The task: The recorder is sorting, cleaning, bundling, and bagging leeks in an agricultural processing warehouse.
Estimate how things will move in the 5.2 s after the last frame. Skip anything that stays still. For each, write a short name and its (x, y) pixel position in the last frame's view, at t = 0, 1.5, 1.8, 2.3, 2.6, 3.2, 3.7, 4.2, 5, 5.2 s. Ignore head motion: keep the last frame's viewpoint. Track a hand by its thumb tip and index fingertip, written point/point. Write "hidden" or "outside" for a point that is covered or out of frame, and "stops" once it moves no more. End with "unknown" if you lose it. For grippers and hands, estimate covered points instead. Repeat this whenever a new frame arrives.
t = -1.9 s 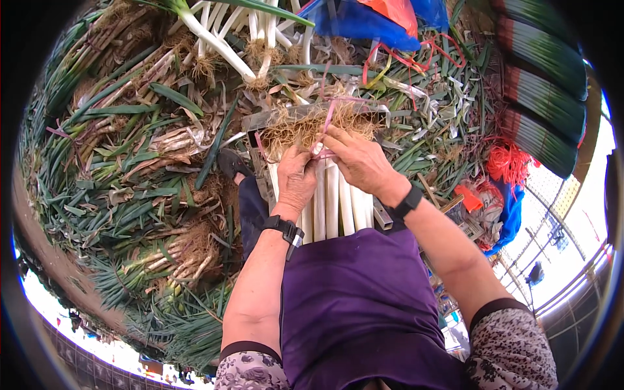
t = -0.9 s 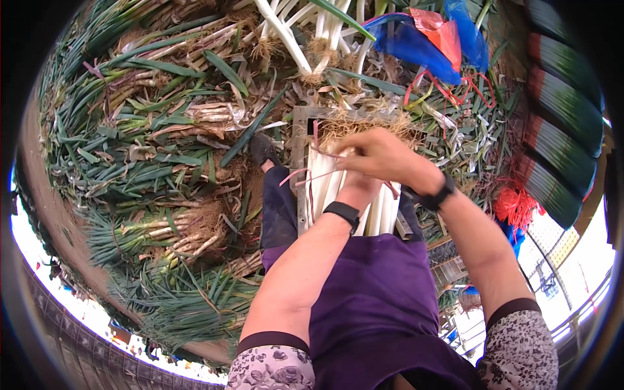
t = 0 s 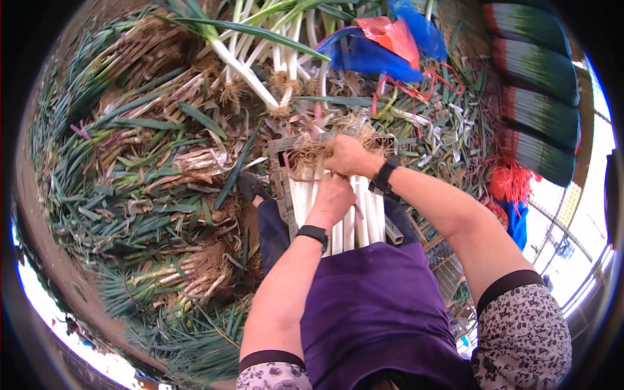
pink plastic tying string: (322, 177) (331, 179) (334, 178) (334, 179) (333, 177) (342, 171) (330, 180) (323, 173) (325, 176) (314, 179)
left hand: (346, 186)/(349, 179) (328, 166)/(326, 171) (328, 163)/(323, 170) (327, 167)/(323, 170) (322, 164)/(327, 170) (333, 173)/(331, 180) (326, 177)/(327, 174) (323, 177)/(323, 170) (317, 181)/(314, 182) (302, 181)/(299, 186)
right hand: (332, 163)/(333, 162) (343, 197)/(340, 189) (344, 190)/(343, 185) (339, 201)/(341, 199) (344, 219)/(345, 220) (355, 111)/(346, 120) (344, 179)/(341, 180) (336, 180)/(331, 177) (345, 177)/(347, 175) (363, 181)/(359, 176)

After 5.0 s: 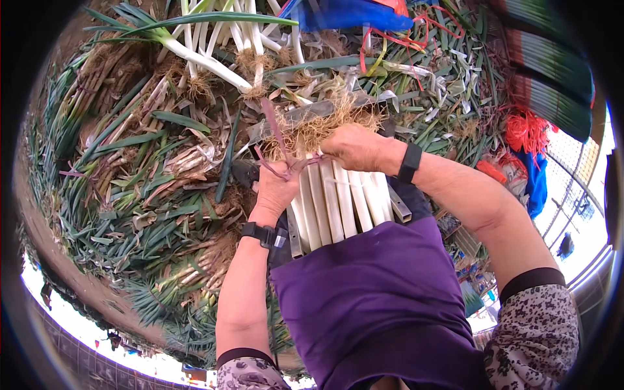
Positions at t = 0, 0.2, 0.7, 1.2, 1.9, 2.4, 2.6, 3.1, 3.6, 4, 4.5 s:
pink plastic tying string: (308, 161) (298, 164) (293, 168) stops
gray metal bundling frame cover: (308, 112) (308, 112) (308, 112) (298, 70) (134, 25) (144, 53) stops
orange plastic bag: (398, 5) (398, 5) (398, 5) (398, 5) outside outside outside (503, 113) (448, 155) (417, 170) (429, 191)
left hand: (301, 166)/(297, 169) (287, 168)/(285, 173) (216, 172)/(220, 179) (230, 102)/(232, 108) (91, 112)/(103, 109) (121, 110)/(134, 106) (179, 80)/(185, 81) (405, 120)/(437, 133) (428, 190)/(424, 187) (433, 192)/(424, 196) (389, 190)/(392, 210)
right hand: (331, 158)/(334, 155) (354, 157)/(349, 152) (408, 110)/(412, 110) (361, 57)/(358, 71) (353, 1)/outside outside (466, 9)/(461, 8) (544, 112)/(534, 101) (484, 126)/(466, 120) (435, 206)/(429, 210) (456, 180)/(457, 157)

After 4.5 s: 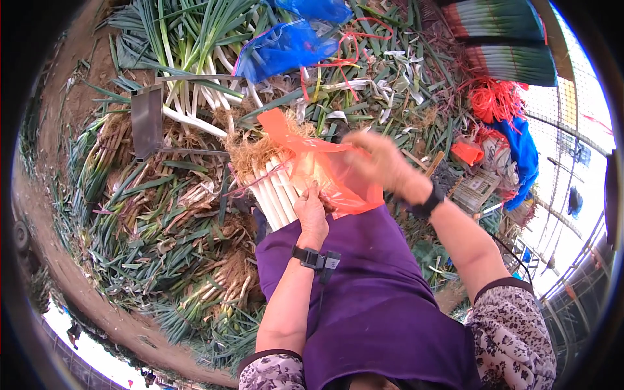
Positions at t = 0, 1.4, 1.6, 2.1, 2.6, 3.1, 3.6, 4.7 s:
orange plastic bag: (327, 171) (315, 225) (307, 201) (290, 162) (280, 168) (282, 168) (286, 179) (278, 159)
left hand: (314, 180)/(320, 194) (269, 236)/(272, 237) (249, 202)/(249, 196) (244, 159)/(245, 160) (245, 188)/(250, 183) (257, 192)/(262, 190) (246, 199)/(252, 197) (264, 202)/(263, 201)
right hand: (349, 158)/(348, 142) (346, 190)/(354, 189) (321, 161)/(324, 162) (310, 132)/(315, 130) (320, 146)/(319, 148) (321, 149)/(318, 152) (308, 145)/(309, 150) (302, 165)/(301, 159)

